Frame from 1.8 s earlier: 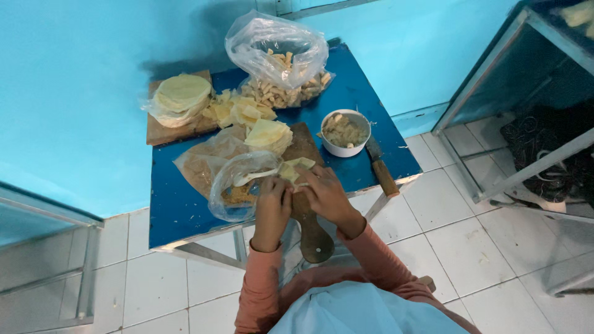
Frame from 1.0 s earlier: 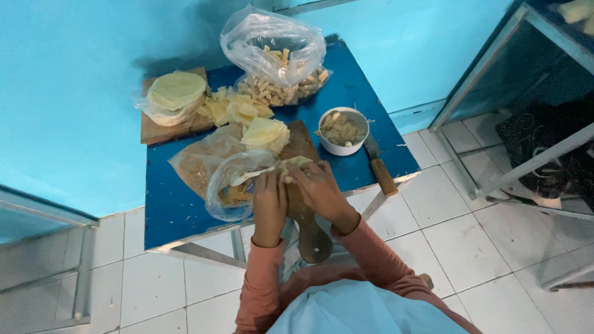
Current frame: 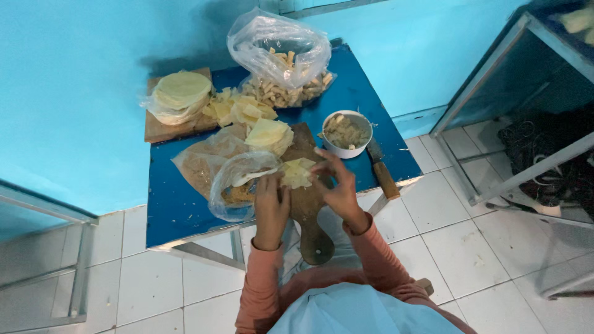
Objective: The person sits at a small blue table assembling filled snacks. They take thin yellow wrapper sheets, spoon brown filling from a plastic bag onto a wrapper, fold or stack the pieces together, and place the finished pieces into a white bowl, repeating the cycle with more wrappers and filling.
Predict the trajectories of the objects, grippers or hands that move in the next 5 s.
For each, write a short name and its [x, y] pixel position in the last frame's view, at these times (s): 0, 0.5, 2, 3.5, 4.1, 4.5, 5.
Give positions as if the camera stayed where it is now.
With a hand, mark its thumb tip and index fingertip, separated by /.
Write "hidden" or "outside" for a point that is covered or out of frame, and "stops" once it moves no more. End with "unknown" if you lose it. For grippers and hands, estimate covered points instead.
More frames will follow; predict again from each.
white plastic spoon: [256, 174] [256, 174] [249, 178] [263, 170] [318, 169] [314, 177] [258, 169]
thin yellow wrapper: [318, 168] [307, 34] hidden hidden hidden hidden hidden
left hand: [287, 188]/[282, 175] [291, 186]/[283, 171] [312, 197]/[304, 174] [302, 188]/[288, 172] [294, 181]/[286, 173] [286, 176]/[276, 168] [297, 183]/[288, 166]
right hand: [310, 178]/[318, 155] [318, 64]/[332, 31] [267, 176]/[255, 161] [273, 158]/[272, 149] [335, 165]/[340, 157] [333, 183]/[331, 177] [272, 161]/[264, 147]

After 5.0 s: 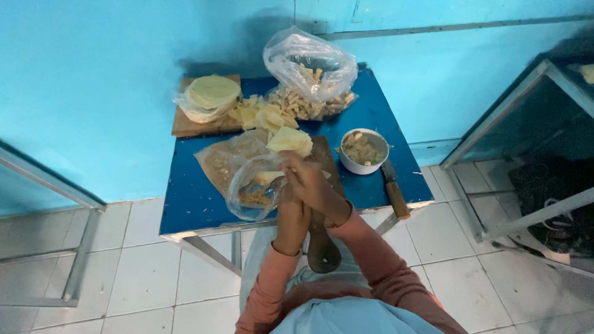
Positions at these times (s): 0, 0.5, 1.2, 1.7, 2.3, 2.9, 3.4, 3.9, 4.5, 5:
left hand: [307, 194]/[300, 177] [302, 196]/[302, 186] [303, 197]/[304, 189] [305, 197]/[306, 191] [304, 188]/[304, 183] [304, 193]/[303, 189] [302, 191]/[305, 187] [304, 188]/[303, 187] [303, 183]/[302, 181] [301, 189]/[301, 183]
right hand: [286, 170]/[281, 155] [327, 191]/[332, 170] [314, 192]/[317, 169] [324, 203]/[313, 180] [316, 187]/[310, 165] [311, 190]/[308, 170] [317, 189]/[309, 162] [319, 185]/[308, 157] [311, 192]/[305, 166] [312, 190]/[308, 171]

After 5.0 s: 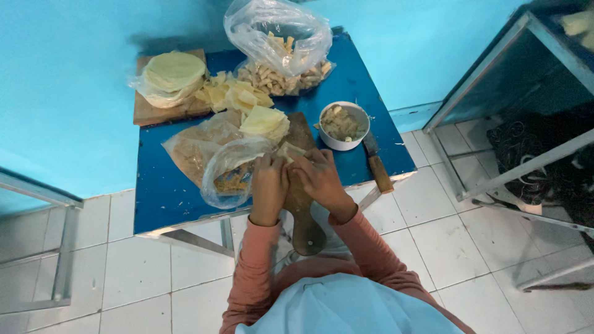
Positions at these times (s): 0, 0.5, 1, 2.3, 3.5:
white plastic spoon: [245, 160] [245, 160] [245, 160] [243, 163] [300, 148]
left hand: [284, 168]/[283, 162] [280, 163]/[276, 150] [292, 170]/[284, 162] [309, 180]/[302, 158] [283, 167]/[274, 158]
right hand: [296, 168]/[289, 149] [293, 154]/[287, 131] [304, 168]/[308, 138] [259, 158]/[247, 148] [321, 143]/[327, 128]

